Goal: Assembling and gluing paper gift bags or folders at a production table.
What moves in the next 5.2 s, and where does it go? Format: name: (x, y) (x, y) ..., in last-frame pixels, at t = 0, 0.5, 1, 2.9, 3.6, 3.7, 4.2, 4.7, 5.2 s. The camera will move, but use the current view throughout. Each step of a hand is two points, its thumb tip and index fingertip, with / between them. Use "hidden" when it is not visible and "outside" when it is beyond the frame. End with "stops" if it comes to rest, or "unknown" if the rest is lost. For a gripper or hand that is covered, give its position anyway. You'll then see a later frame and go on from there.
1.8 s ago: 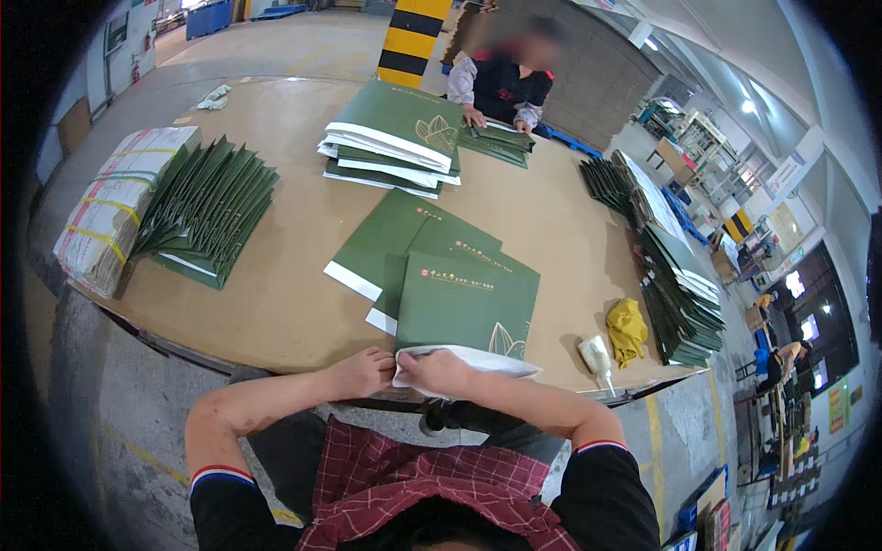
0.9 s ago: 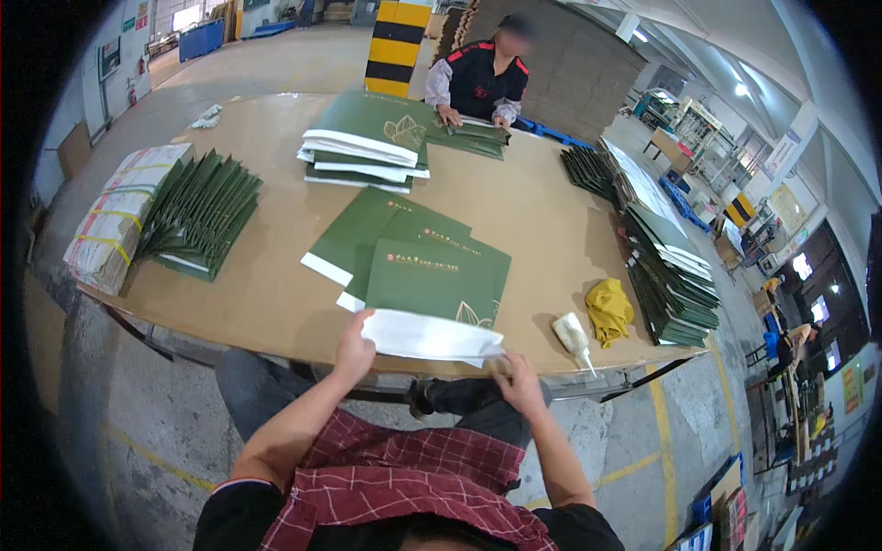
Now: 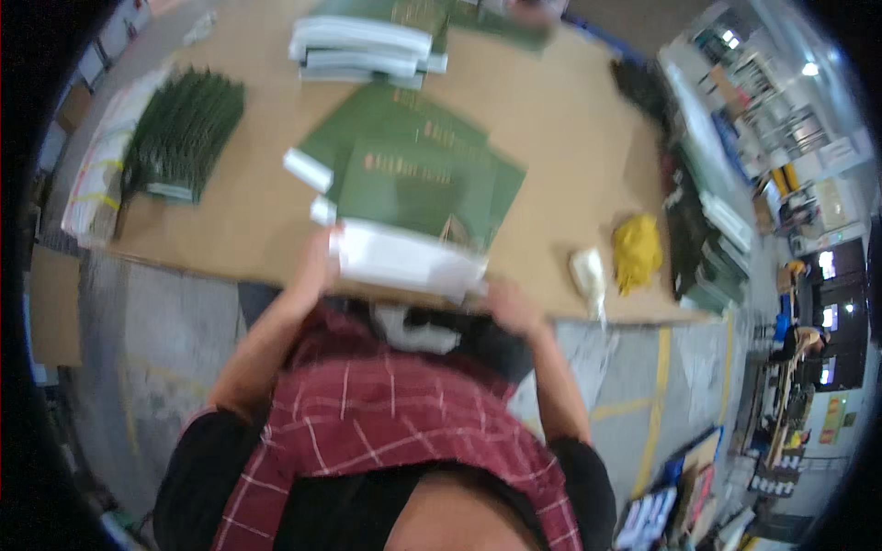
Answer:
green paper bag with white bottom flaps: (416, 207) (412, 220) (415, 213) (413, 225) (431, 206) stops
left hand: (340, 254)/(343, 229) (332, 257)/(339, 236) (474, 294)/(473, 282) (308, 257)/(314, 240) (340, 278)/(347, 271) (342, 281)/(351, 277) (363, 254)/(357, 223) (369, 250)/(365, 221) (378, 255)/(377, 228)
right hand: (489, 301)/(483, 289) (491, 286)/(493, 280) (486, 285)/(493, 286) (507, 285)/(502, 265) (371, 265)/(377, 258) (370, 268)/(374, 259) (356, 269)/(362, 258) (358, 278)/(358, 261) (361, 283)/(357, 267)

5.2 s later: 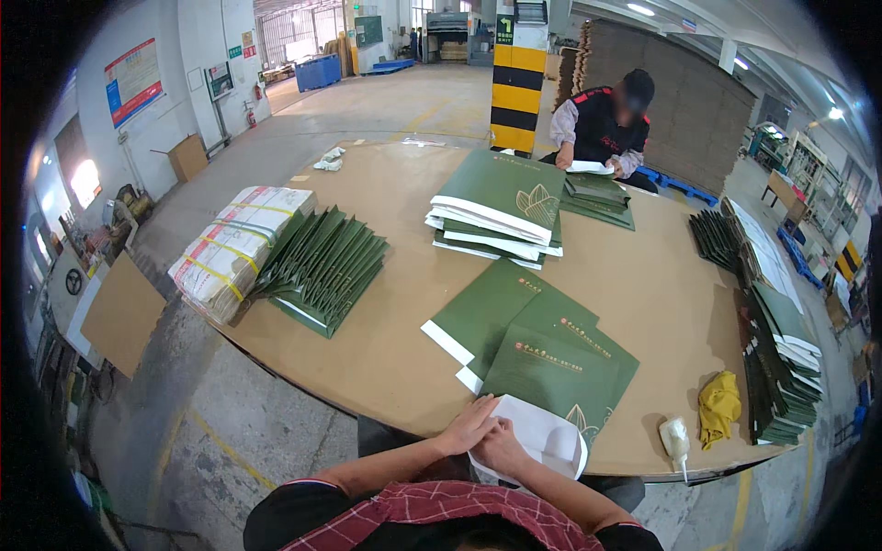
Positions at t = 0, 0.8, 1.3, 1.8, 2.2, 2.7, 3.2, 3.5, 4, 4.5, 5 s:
white glue squeeze bottle: (675, 439) (675, 439) (675, 439) (675, 439) (675, 439) (675, 439) (675, 439) (675, 439) (674, 431) (550, 421) (526, 417)
left hand: (494, 422)/(495, 398) (492, 396)/(500, 390) (496, 442)/(499, 404) (488, 442)/(503, 416) (458, 452)/(478, 437) (483, 424)/(479, 412) (480, 407)/(484, 391) (475, 421)/(479, 417) (468, 418)/(482, 402) (473, 419)/(492, 395) (474, 418)/(492, 394)
right hand: (474, 443)/(472, 430) (593, 454)/(604, 432) (549, 454)/(575, 433) (547, 475)/(558, 448) (563, 484)/(561, 467) (566, 458)/(574, 456) (578, 434)/(587, 420) (577, 454)/(577, 443) (668, 441)/(686, 425) (531, 427)/(558, 393) (506, 423)/(529, 392)

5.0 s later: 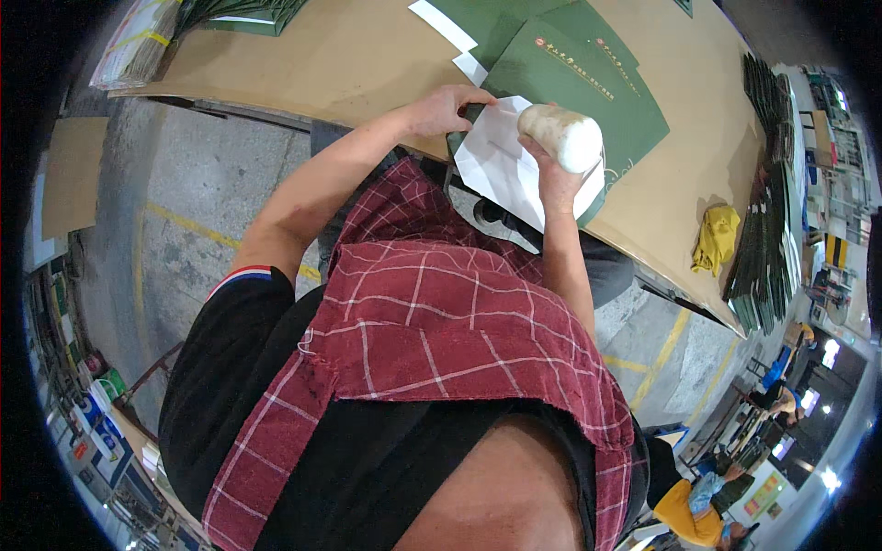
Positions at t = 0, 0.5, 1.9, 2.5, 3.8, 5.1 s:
white glue squeeze bottle: (558, 135) (555, 134) (654, 221) (651, 215) (536, 146) (548, 175)
right hand: (513, 140)/(549, 108) (513, 142)/(543, 108) (631, 210)/(654, 203) (620, 200)/(644, 195) (514, 149)/(525, 135) (510, 178)/(527, 165)

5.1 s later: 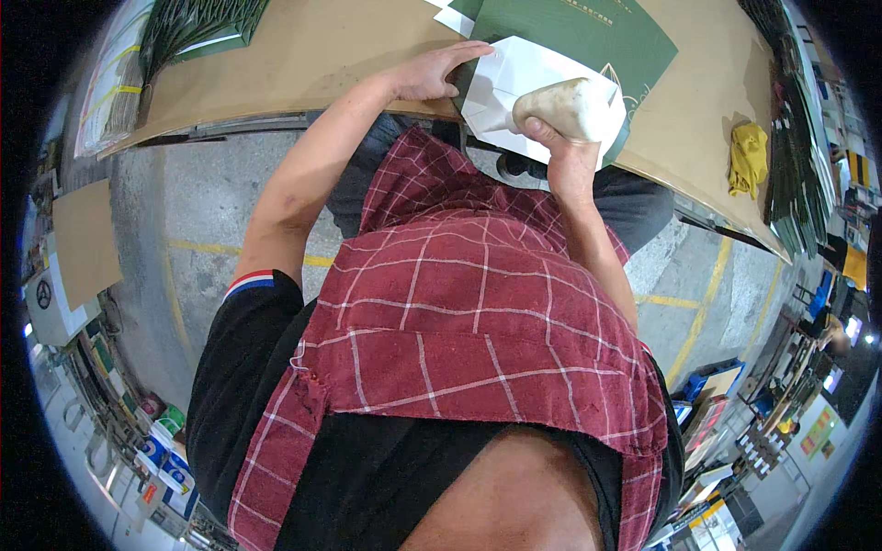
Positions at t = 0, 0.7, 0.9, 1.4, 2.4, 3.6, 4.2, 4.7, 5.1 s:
white glue squeeze bottle: (562, 109) (598, 137) (612, 147) (640, 172) (672, 197) (674, 198) (675, 181) (565, 86) (544, 77)
right hand: (523, 123)/(538, 106) (563, 141)/(583, 123) (577, 148)/(597, 131) (610, 168)/(630, 154) (659, 183)/(670, 178) (658, 184)/(672, 179) (665, 171)/(665, 159) (542, 83)/(548, 72) (519, 81)/(527, 69)

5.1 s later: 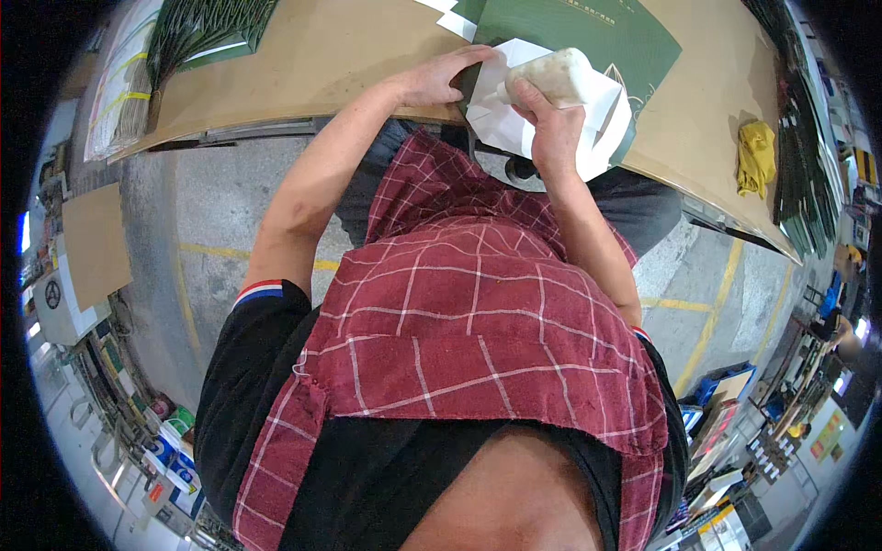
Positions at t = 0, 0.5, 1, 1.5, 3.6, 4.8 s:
white glue squeeze bottle: (546, 80) (552, 81) (726, 151) stops
left hand: (458, 95)/(498, 52) (456, 93)/(496, 51) (453, 94)/(483, 39) (453, 96)/(485, 43) (455, 154)/(494, 82) (436, 143)/(474, 80)
right hand: (521, 84)/(530, 72) (527, 86)/(534, 77) (712, 155)/(730, 162) (616, 138)/(621, 112) (603, 179)/(602, 126) (608, 174)/(604, 134)

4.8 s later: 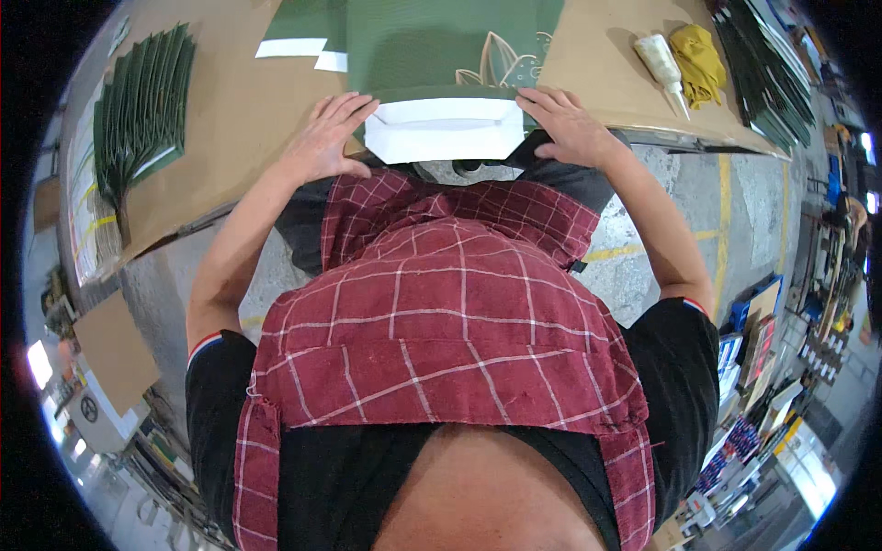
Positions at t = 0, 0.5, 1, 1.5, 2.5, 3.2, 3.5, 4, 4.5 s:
left hand: (365, 171)/(377, 100) (381, 143)/(381, 99) (401, 118)/(385, 96) (406, 131)/(384, 97) (406, 135)/(383, 112) (433, 136)/(457, 104) (463, 159)/(482, 111) (427, 65)/(427, 31) (402, 57)/(405, 32)
right hand: (544, 140)/(524, 101) (532, 135)/(529, 97) (520, 117)/(530, 101) (518, 128)/(533, 102) (513, 139)/(525, 119) (510, 123)/(536, 108) (505, 95)/(514, 77) (508, 76)/(533, 48) (535, 109)/(561, 84)

